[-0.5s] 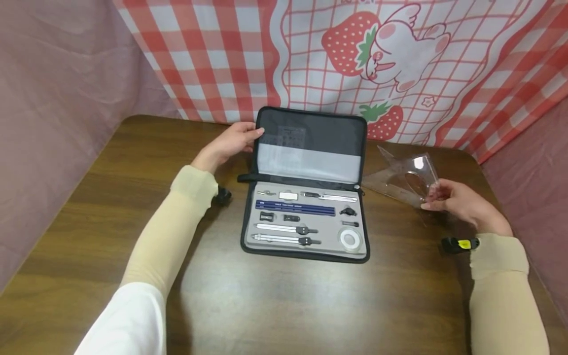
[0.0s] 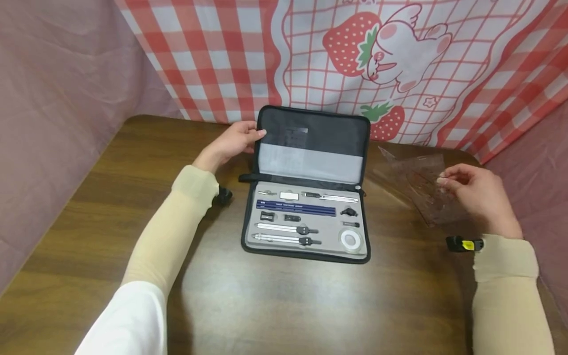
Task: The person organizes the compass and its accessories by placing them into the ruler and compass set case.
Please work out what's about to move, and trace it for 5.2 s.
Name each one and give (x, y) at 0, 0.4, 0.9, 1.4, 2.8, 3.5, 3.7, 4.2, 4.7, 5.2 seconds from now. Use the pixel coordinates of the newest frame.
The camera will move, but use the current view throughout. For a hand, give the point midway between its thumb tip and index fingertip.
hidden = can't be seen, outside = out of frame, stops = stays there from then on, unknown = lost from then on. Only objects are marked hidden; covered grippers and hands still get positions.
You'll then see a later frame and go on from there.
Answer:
small clear 45-degree set square: (419, 182) (453, 156) (362, 100) (334, 110) (313, 140) (314, 144) stops
right hand: (442, 179) (473, 159) (385, 106) (356, 110) (336, 139) (334, 144) (333, 145) (342, 144) (401, 148) (420, 177)

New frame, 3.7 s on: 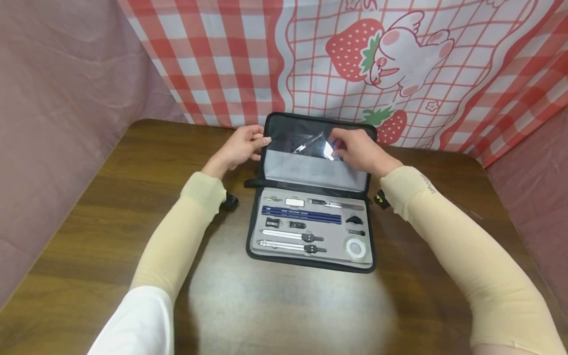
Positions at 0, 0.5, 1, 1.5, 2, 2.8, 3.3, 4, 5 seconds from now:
long clear 30-60 set square: (429, 198) (429, 198) (429, 198) (427, 196) (423, 194) (441, 179) (437, 165) (384, 143) (306, 131)
right hand: (336, 149) (345, 148) (404, 152) (423, 181) (417, 187) (429, 143) (439, 131) (380, 103) (358, 119)

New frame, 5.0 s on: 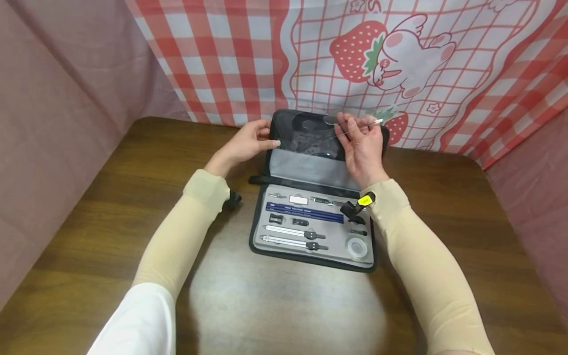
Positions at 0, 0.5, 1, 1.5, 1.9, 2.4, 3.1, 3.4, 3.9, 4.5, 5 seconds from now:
long clear 30-60 set square: (315, 130) (313, 133) (310, 133) (307, 133) (309, 140) (316, 144) (350, 142) (351, 142) (329, 148) (310, 149) (307, 150)
right hand: (361, 119) (355, 126) (349, 130) (372, 124) (368, 151) (373, 153) (419, 131) (418, 130) (390, 148) (368, 159) (367, 159)

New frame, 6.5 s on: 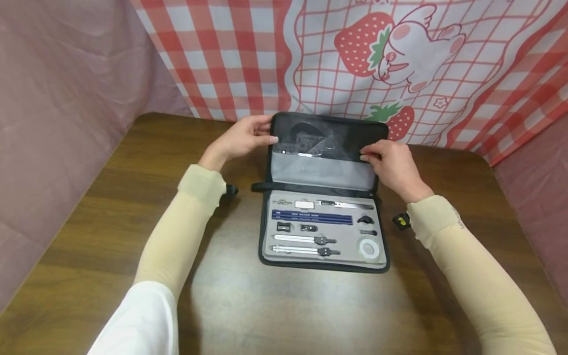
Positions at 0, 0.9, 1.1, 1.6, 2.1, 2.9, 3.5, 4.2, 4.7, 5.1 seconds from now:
long clear 30-60 set square: (309, 139) (311, 140) (313, 137) (314, 139) (316, 139) (318, 135) (321, 144) (344, 136) (325, 150) (312, 151)
left hand: (287, 130) (287, 131) (287, 134) (285, 135) (287, 134) (280, 130) (289, 158) (290, 156) (288, 148) (288, 123)
right hand: (367, 155) (379, 146) (384, 135) (378, 135) (386, 127) (382, 133) (377, 142) (421, 133) (385, 153) (373, 162)

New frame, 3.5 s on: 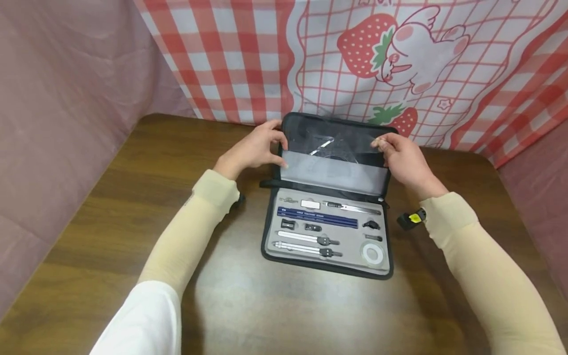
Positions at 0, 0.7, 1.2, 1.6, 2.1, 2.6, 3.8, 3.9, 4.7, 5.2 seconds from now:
long clear 30-60 set square: (323, 145) (346, 138) (327, 151) (315, 153) (312, 153) (314, 154) (312, 157) stops
left hand: (292, 159) (292, 158) (290, 149) (291, 124) (291, 123) (291, 121) (289, 125) (289, 126) (290, 135) (296, 144)
right hand: (380, 143) (424, 135) (388, 154) (376, 164) (388, 146) (385, 164) (380, 159) (380, 158) (378, 159) (377, 162)

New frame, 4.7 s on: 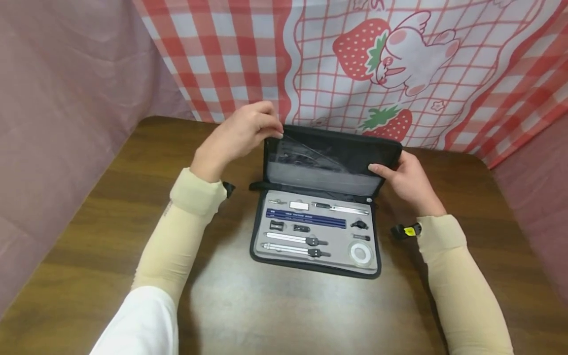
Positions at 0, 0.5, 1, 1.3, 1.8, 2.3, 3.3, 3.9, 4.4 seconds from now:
black zippered compass set case: (320, 199) (321, 199) (320, 200) (321, 200) (322, 199) (316, 184) (315, 202) stops
left hand: (288, 136) (293, 144) (292, 146) (293, 145) (288, 143) (281, 146) (281, 222) (285, 224) (292, 226)
right hand: (374, 160) (373, 162) (373, 162) (372, 163) (374, 162) (378, 164) (370, 214) (377, 187) (372, 179)

